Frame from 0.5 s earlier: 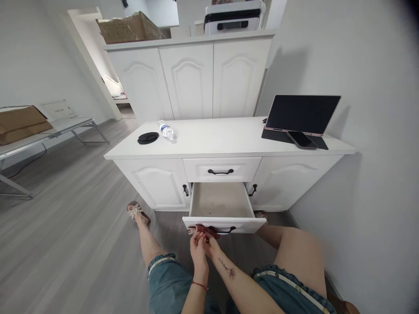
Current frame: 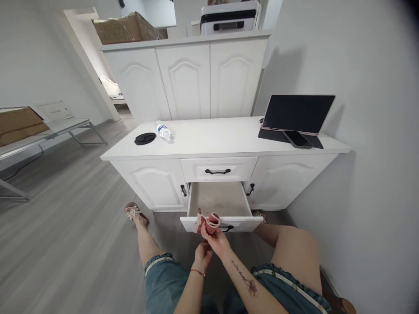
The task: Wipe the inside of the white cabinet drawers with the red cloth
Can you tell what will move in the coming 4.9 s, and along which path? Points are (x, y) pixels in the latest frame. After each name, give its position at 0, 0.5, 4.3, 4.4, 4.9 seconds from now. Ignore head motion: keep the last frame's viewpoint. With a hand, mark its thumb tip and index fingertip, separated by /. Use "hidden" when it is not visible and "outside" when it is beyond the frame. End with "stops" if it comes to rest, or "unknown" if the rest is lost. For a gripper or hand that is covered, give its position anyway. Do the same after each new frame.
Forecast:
red cloth with white trim: (209, 222) (239, 223) hidden (238, 168) (197, 194)
white drawer with black handle: (218, 169) (218, 169) (221, 195) (222, 199) (224, 208)
left hand: (205, 243)/(201, 237) (217, 232)/(212, 231) (218, 196)/(216, 200) (219, 199)/(217, 204) (220, 207)/(218, 214)
right hand: (210, 222)/(208, 218) (238, 224)/(233, 219) unknown

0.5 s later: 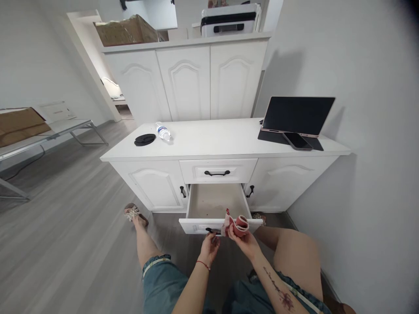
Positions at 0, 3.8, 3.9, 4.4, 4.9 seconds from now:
red cloth with white trim: (238, 225) hidden (237, 170) (196, 195) (196, 195)
white drawer with black handle: (217, 171) (220, 197) (221, 201) (222, 210) (221, 210)
left hand: (216, 234)/(211, 233) (217, 198)/(215, 202) (218, 201)/(216, 206) (218, 209)/(217, 216) (220, 209)/(215, 215)

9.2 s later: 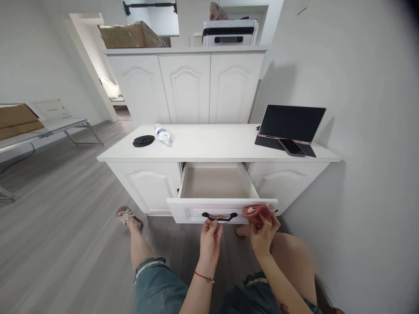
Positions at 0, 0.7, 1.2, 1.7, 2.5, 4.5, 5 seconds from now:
red cloth with white trim: (258, 214) (200, 224) (200, 208) (251, 204) (269, 232) hidden (230, 241)
white drawer with black handle: hidden hidden hidden hidden hidden (213, 197) (215, 210)
white drawer with black handle: (221, 210) (220, 211) (220, 211) (219, 209) (217, 194) (216, 175) (216, 175)
left hand: (216, 218)/(211, 222) (186, 227)/(183, 228) (179, 232)/(177, 232) (216, 220)/(210, 219) (214, 196)/(208, 202) (211, 200)/(209, 199) (213, 213)/(209, 213)
right hand: (252, 219)/(258, 212) (205, 221)/(208, 220) (202, 208)/(192, 204) (244, 214)/(236, 199) (256, 217)/(253, 211) unknown

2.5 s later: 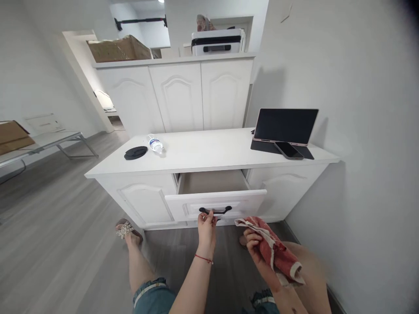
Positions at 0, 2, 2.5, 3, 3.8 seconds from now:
red cloth with white trim: (274, 249) hidden (232, 259) (225, 222) hidden
white drawer with black handle: hidden (213, 207) (215, 222) (216, 235) (216, 246)
white drawer with black handle: (215, 206) (213, 184) stops
left hand: (213, 209)/(206, 216) (210, 210)/(208, 210) (213, 226)/(209, 226) (214, 239)/(210, 240) (203, 236)/(204, 233)

